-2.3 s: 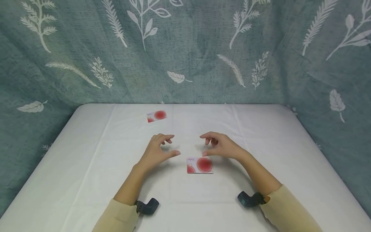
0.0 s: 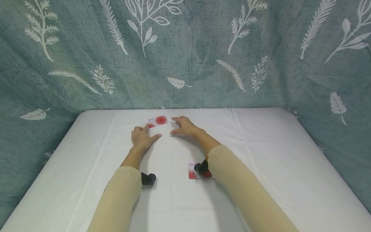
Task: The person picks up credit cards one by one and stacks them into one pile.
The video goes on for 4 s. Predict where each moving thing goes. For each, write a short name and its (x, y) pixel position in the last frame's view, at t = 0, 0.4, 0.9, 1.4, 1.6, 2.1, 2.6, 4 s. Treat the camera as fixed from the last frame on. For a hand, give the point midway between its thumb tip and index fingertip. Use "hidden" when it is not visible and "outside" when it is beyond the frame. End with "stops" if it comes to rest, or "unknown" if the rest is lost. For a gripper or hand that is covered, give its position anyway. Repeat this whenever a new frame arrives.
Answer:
white credit card with red circles: (158, 122) (158, 122) (158, 122) (159, 123) (161, 124) (161, 125) (162, 127) (163, 132)

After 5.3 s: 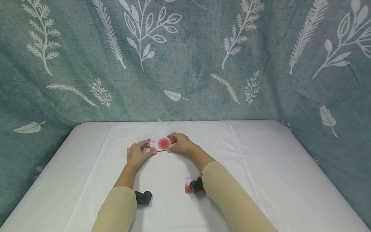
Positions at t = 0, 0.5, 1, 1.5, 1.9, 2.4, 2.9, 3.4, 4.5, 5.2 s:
white credit card with red circles: (161, 144) (162, 146) (164, 149) (167, 150) (171, 150) (175, 150) (179, 151) (183, 153) (190, 163) (193, 167)
left hand: (158, 144) (160, 146) (162, 149) (165, 151) (169, 150) (174, 150) (177, 151) (180, 153) (186, 163) (189, 167)
right hand: (173, 143) (173, 145) (177, 148) (180, 150) (184, 150) (189, 150) (192, 151) (196, 153) (204, 163) (206, 167)

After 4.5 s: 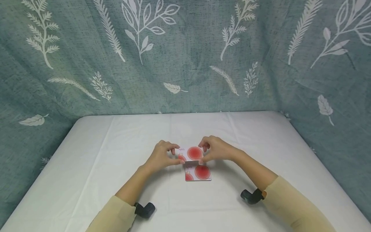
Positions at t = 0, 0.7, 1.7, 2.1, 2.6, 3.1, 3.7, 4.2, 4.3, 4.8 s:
white credit card with red circles: (190, 154) (192, 158) (197, 163) (197, 164) (198, 170) stops
left hand: (186, 154) (188, 158) (193, 162) (193, 164) (194, 169) stops
right hand: (203, 154) (206, 158) (210, 163) (210, 165) (211, 169) stops

